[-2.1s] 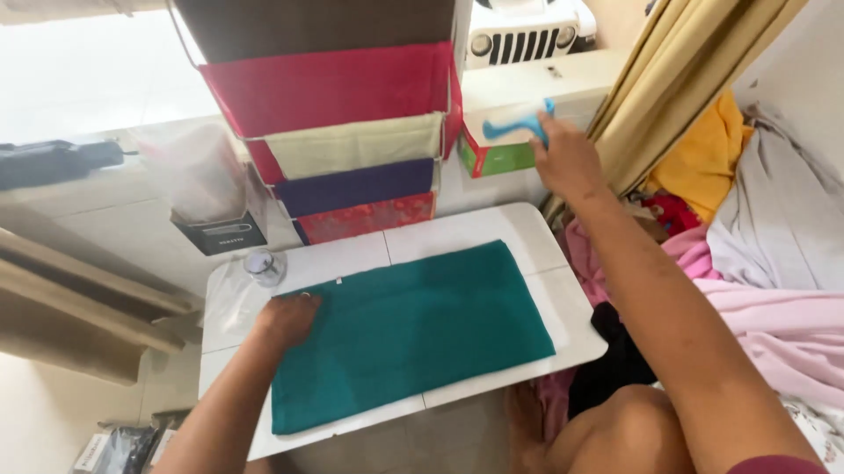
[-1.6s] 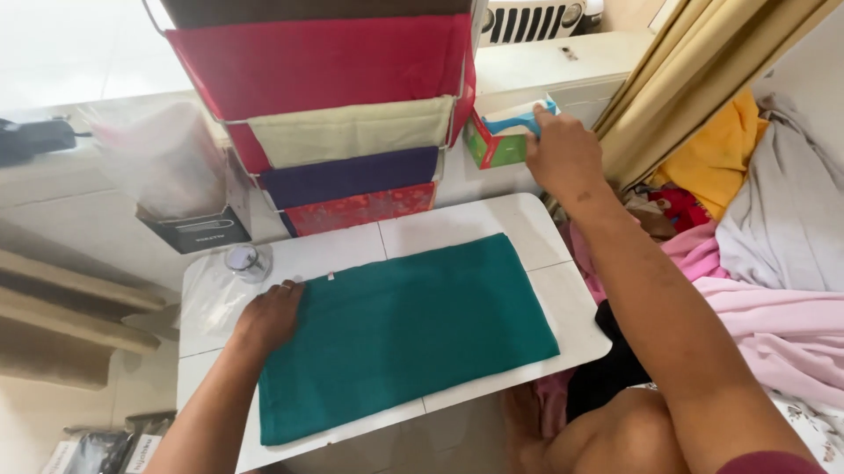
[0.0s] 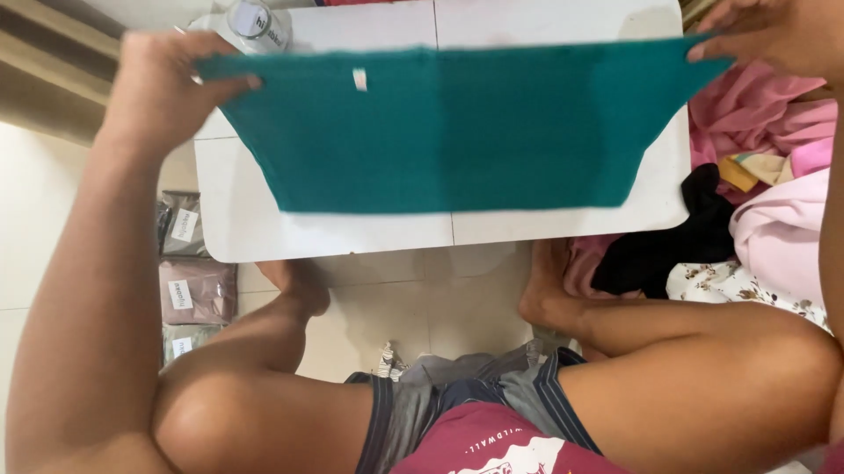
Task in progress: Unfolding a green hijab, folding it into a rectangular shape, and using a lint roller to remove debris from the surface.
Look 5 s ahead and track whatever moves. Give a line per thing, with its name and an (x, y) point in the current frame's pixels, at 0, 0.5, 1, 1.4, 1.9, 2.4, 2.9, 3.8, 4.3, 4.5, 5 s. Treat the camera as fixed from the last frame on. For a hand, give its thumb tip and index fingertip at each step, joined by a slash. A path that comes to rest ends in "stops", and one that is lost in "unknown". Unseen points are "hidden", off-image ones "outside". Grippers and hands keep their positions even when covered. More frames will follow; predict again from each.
green hijab: (455, 129) (464, 73) (416, 117) stops
blue-handled lint roller: hidden hidden hidden hidden hidden outside outside (553, 145) (586, 137) (610, 138) (577, 134)
left hand: (242, 85)/(236, 58) (261, 157)/(273, 147) (308, 194)/(303, 176) (311, 218)/(320, 114) (307, 218)/(314, 112) (304, 194)/(300, 115) (292, 130)/(283, 94) (318, 193)/(341, 137) (310, 196)/(334, 138) (308, 205)/(334, 143) (305, 188)/(312, 134)
right hand: (698, 54)/(702, 36) (664, 114)/(661, 102) (587, 179)/(595, 159) (582, 192)/(553, 89) (582, 201)/(552, 103) outside outside (602, 152)/(570, 141) (645, 145)/(609, 130) (669, 144)/(628, 130) (598, 141)/(604, 122)

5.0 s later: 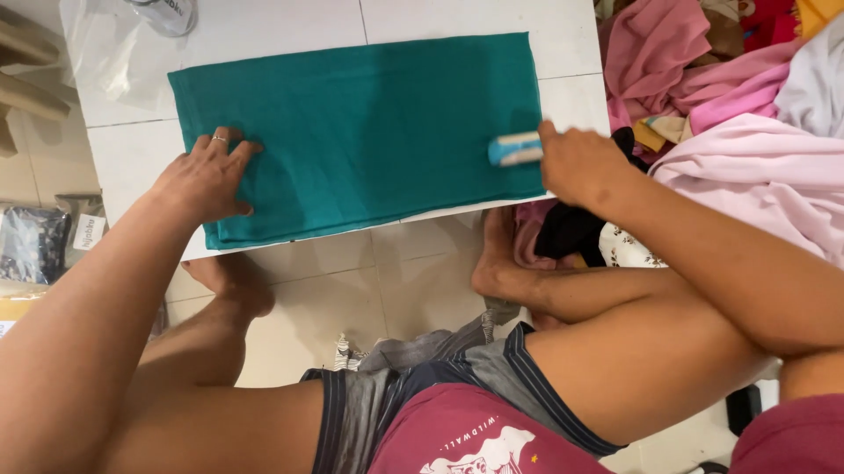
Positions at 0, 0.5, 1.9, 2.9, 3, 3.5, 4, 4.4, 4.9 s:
blue-handled lint roller: (527, 150) (517, 97) (409, 125) (385, 87) (404, 76) (476, 72) (245, 103) (232, 104) (299, 108)
left hand: (248, 212)/(252, 153) (248, 213)/(257, 148) (245, 221)/(236, 138) (220, 178)/(226, 105) (225, 195)/(229, 106) (228, 183)/(228, 105) (182, 128)/(182, 103) (170, 129)/(171, 115) (211, 163)/(219, 138)
right hand: (547, 157)/(551, 137) (540, 101)/(541, 87) (446, 135)/(424, 116) (420, 77)/(399, 66) (444, 71)/(419, 60) (522, 82)/(491, 64) (292, 86)/(268, 81) (277, 91)/(250, 83) (355, 117)/(323, 95)

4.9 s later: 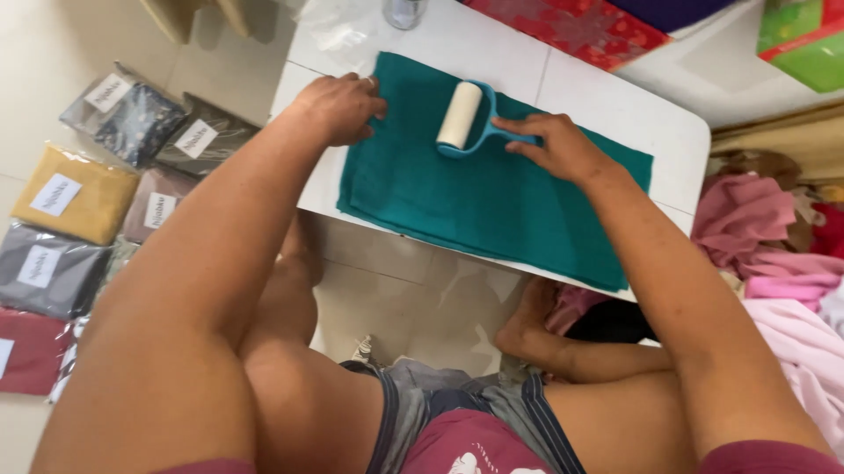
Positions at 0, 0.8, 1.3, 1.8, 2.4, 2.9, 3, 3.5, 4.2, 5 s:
blue-handled lint roller: (480, 122) (646, 195) (437, 150) (380, 140) (536, 189) (657, 238) (645, 232) (455, 194) (475, 201) (656, 262)
left hand: (361, 129)/(377, 112) (340, 151)/(376, 99) (343, 92)/(364, 73) (347, 95)/(363, 73) (350, 164)/(381, 105) (345, 163)/(377, 104) (346, 153)/(378, 104) (356, 101)/(379, 86) (357, 187)/(388, 126) (362, 173)/(380, 127)
right hand: (511, 149)/(494, 120) (684, 222)/(662, 197) (469, 155)/(447, 141) (418, 150)/(393, 136) (570, 211)/(547, 187) (697, 257)/(669, 234) (683, 248)/(655, 228) (492, 201)/(465, 188) (506, 226)/(485, 203) (684, 282)/(669, 259)

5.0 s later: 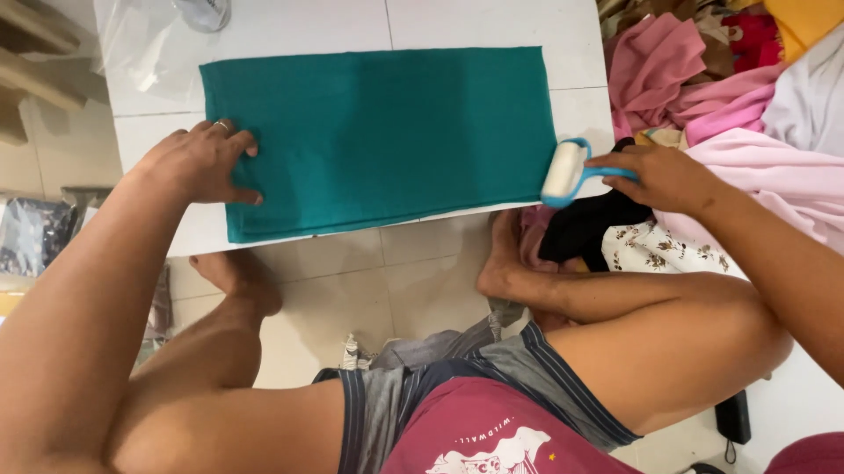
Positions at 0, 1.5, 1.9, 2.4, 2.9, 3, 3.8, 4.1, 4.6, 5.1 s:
blue-handled lint roller: (579, 172) (512, 193) (317, 205) (282, 204) (499, 195) (505, 184) (237, 164) (382, 149) (559, 136) (385, 112)
left hand: (248, 202)/(247, 148) (223, 171)/(240, 120) (214, 150)/(235, 112) (224, 174)/(237, 118) (235, 223)/(241, 130) (241, 216)/(241, 129) (193, 138)/(220, 104) (231, 198)/(241, 123) (224, 189)/(242, 128) (163, 116)/(185, 88)
right hand: (612, 183)/(590, 164) (543, 202)/(526, 184) (354, 210)/(327, 200) (331, 215)/(300, 202) (534, 200)/(511, 187) (538, 188)/(519, 172) (282, 164)/(255, 153) (420, 159)/(394, 141) (592, 140)/(574, 125) (417, 110)/(396, 95)

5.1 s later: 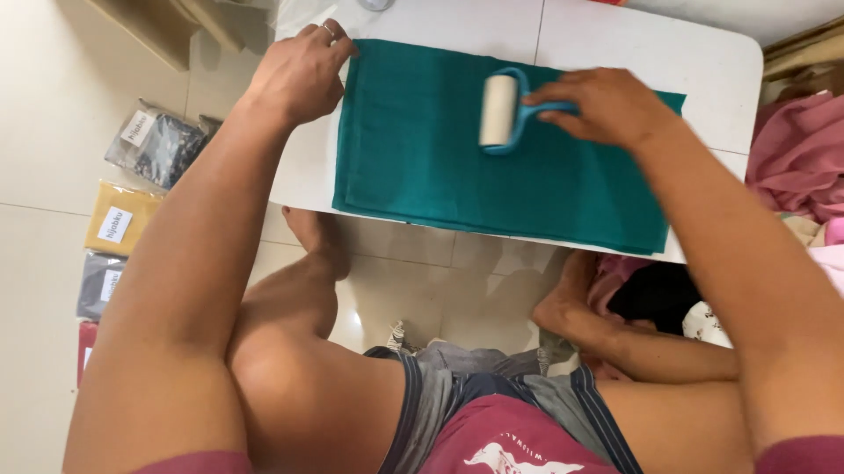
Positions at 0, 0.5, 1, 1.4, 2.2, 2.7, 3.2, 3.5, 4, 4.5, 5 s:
green hijab: (505, 147) (505, 147) (505, 147) (505, 147) (505, 147) (505, 147) (505, 147) (505, 147) (505, 147) (518, 129) (514, 146)
blue-handled lint roller: (516, 111) (402, 85) (655, 116) (649, 95) (400, 57) (650, 108) (763, 54) outside outside hidden hidden
left hand: (324, 70)/(349, 50) (335, 74)/(352, 40) (343, 130)/(361, 87) (339, 110)/(355, 81) (328, 100)/(342, 73) (340, 114)/(349, 85) (333, 105)/(338, 87) (328, 95)/(342, 86) (395, 196)/(401, 144) (386, 193)/(394, 180) (354, 187)/(363, 175)
right hand: (548, 115)/(531, 97) (435, 100)/(417, 77) (694, 130)/(675, 108) (685, 116)/(668, 90) (438, 69)/(419, 47) (684, 120)/(669, 99) (814, 73)/(811, 44) outside (677, 118)/(717, 67) (627, 234)/(630, 224) (659, 239)/(645, 227)

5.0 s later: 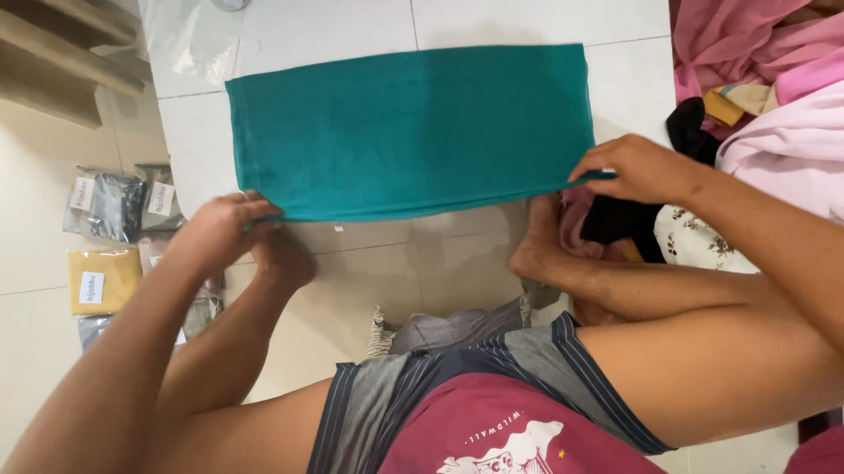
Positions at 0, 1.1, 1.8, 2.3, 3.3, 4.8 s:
green hijab: (414, 134) (404, 119) (401, 113) (403, 109) (399, 118) (399, 118)
left hand: (265, 226)/(272, 211) (216, 117)/(214, 113) (225, 135)/(181, 111) (235, 175)/(193, 106) (316, 178)/(306, 122) (325, 156)/(312, 130)
right hand: (590, 184)/(573, 176) (572, 69)/(567, 61) (572, 106)/(578, 59) (582, 127)/(589, 48) (524, 121)/(525, 66) (463, 89)/(448, 59)

